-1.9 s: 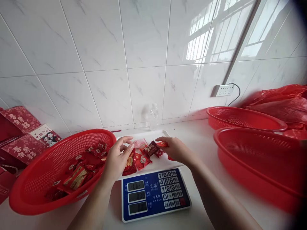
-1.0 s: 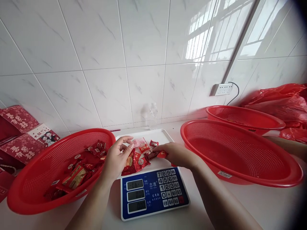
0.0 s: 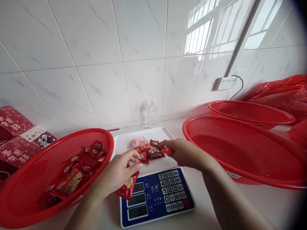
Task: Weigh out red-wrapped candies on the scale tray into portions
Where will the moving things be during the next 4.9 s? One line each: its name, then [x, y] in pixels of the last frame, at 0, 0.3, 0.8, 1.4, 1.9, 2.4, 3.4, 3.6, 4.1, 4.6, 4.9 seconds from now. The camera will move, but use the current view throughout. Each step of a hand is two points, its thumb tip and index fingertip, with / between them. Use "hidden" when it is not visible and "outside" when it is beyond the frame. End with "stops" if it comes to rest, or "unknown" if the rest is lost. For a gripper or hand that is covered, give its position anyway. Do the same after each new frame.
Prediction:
large red packet with biscuit picture: [128, 185] [130, 175] [135, 168] [149, 143] [149, 143] [149, 143] [149, 143] [149, 143] [149, 143] [149, 143] [146, 142]
small orange-red candy: [167, 151] [166, 146] [152, 163] [170, 136] [156, 163] [156, 158] [115, 139] [119, 141] [119, 141] [120, 141] [115, 141]
small orange-red candy: hidden [180, 161] [168, 183] [175, 154] hidden hidden [113, 150] [116, 152] [115, 151] [116, 152] [111, 153]
dark red candy with white lettering: [155, 154] [155, 154] [155, 154] [155, 154] [155, 154] [155, 154] [155, 154] [153, 156] [170, 133] [197, 146] [220, 157]
left hand: [143, 164]/[143, 162] [140, 156]/[138, 156] [135, 146]/[135, 145] [124, 141]/[121, 136] [167, 177]/[169, 166] [153, 159]/[152, 151] [113, 141]/[114, 136] [119, 142]/[117, 137] [119, 141]/[117, 138] [119, 143]/[117, 138] [113, 143]/[114, 138]
right hand: [169, 152]/[161, 152] [173, 148]/[169, 151] [142, 170]/[147, 174] [162, 136]/[162, 140] [150, 159]/[145, 153] [157, 151]/[145, 137] [156, 164]/[149, 154] [153, 158]/[151, 155] [175, 133]/[174, 140] [174, 134]/[171, 125] [144, 146]/[144, 138]

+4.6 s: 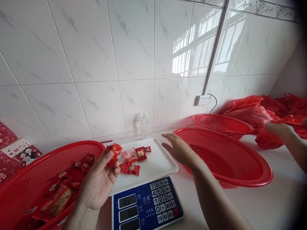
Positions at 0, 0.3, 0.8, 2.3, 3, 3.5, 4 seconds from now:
small orange-red candy: [115, 151] [113, 151] [111, 151] [108, 150] [129, 153] [126, 153] [132, 166]
small orange-red candy: [111, 161] [108, 162] [104, 163] [98, 162] [118, 157] [139, 148] [143, 161]
dark red candy with white lettering: [180, 154] [197, 162] stops
left hand: [115, 152]/[113, 149] [110, 153]/[110, 148] [107, 153]/[107, 148] [101, 153]/[105, 147] [126, 157]/[126, 150] [123, 152]/[125, 149] [129, 165]/[133, 154]
right hand: [163, 144]/[161, 136] [136, 157]/[136, 149] [156, 153]/[147, 149] [138, 151]/[140, 150] [153, 149]/[150, 140] [141, 147]/[141, 148] [146, 156]/[141, 150]

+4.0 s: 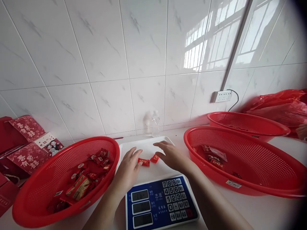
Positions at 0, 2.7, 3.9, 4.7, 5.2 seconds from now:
small orange-red candy: [144, 162] [147, 153] stops
left hand: [141, 161]/[145, 151] outside [90, 196]/[100, 168] [92, 171]/[98, 163] [93, 165]/[93, 165]
right hand: [158, 153]/[152, 147] [153, 155]/[146, 149] [144, 170]/[136, 147] [145, 169]/[135, 152] [144, 170]/[134, 154]

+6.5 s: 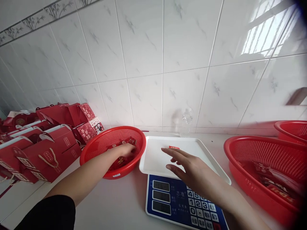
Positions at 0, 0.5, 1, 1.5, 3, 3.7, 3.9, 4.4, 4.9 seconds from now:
red packet with gold print: hidden [125, 135] [168, 152] [188, 135] [178, 156] stops
large crimson packet: hidden hidden [158, 137] [153, 142] [150, 141] [170, 163] [165, 156] [160, 149] hidden
small red and gold candy: hidden hidden hidden [161, 133] [145, 131] [168, 147] [175, 141] [186, 143] [186, 143]
small crimson candy: hidden hidden hidden hidden [192, 167] [191, 158] stops
right hand: [169, 164]/[160, 148] [168, 163]/[160, 148] [168, 151]/[166, 138] [198, 140]/[196, 135] [191, 170]/[181, 158] [176, 147]/[175, 152] [183, 142]/[184, 147] [193, 143]/[189, 138] [196, 140]/[192, 130]

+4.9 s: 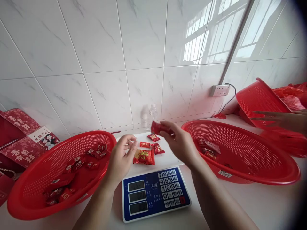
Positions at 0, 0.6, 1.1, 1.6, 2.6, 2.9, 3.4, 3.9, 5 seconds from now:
large crimson packet: hidden hidden [140, 140] [132, 136] hidden hidden hidden hidden hidden
small red and gold candy: [153, 137] [153, 137] [153, 137] [153, 137] [158, 120] [157, 120] [160, 117] [160, 118] [141, 129]
left hand: [138, 143]/[139, 141] [144, 156]/[146, 164] [144, 145]/[143, 140] [136, 140]/[136, 140] [144, 151]/[149, 151] [150, 151]/[153, 156] [148, 146]/[148, 142] unknown
right hand: [160, 133]/[157, 125] [161, 135]/[154, 130] [151, 141]/[147, 134] [153, 145]/[149, 145] [162, 129]/[156, 126] [163, 130]/[156, 126] [165, 129]/[158, 122] [166, 129]/[158, 125] [152, 141]/[141, 135]

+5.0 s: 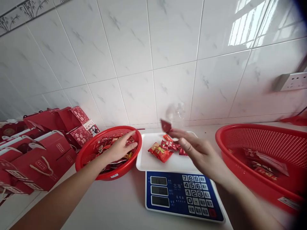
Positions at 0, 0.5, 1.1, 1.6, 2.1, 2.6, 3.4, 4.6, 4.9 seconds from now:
dark red patterned candy: hidden hidden hidden hidden [152, 147] [182, 129] [175, 155] [178, 154] [178, 154]
long red candy with gold label: hidden hidden hidden [120, 116] [143, 118] [136, 121] [143, 124] [170, 140] [188, 123]
dark red foil candy: hidden hidden hidden hidden [150, 134] [140, 138] [145, 143] [161, 156] [150, 144]
left hand: [137, 143]/[136, 132] [122, 132]/[126, 136] [117, 140]/[116, 140] [121, 122]/[124, 120] [147, 121]/[147, 120] [138, 127]/[133, 126] [144, 129]/[140, 128] [168, 145]/[159, 129] [149, 132]/[150, 129]
right hand: [177, 138]/[166, 132] [165, 156]/[153, 146] [161, 161]/[152, 149] [164, 156]/[156, 143] [153, 154]/[152, 137] [186, 132]/[183, 126] [180, 156]/[174, 140] [176, 137]/[172, 131] [193, 125]/[192, 120]

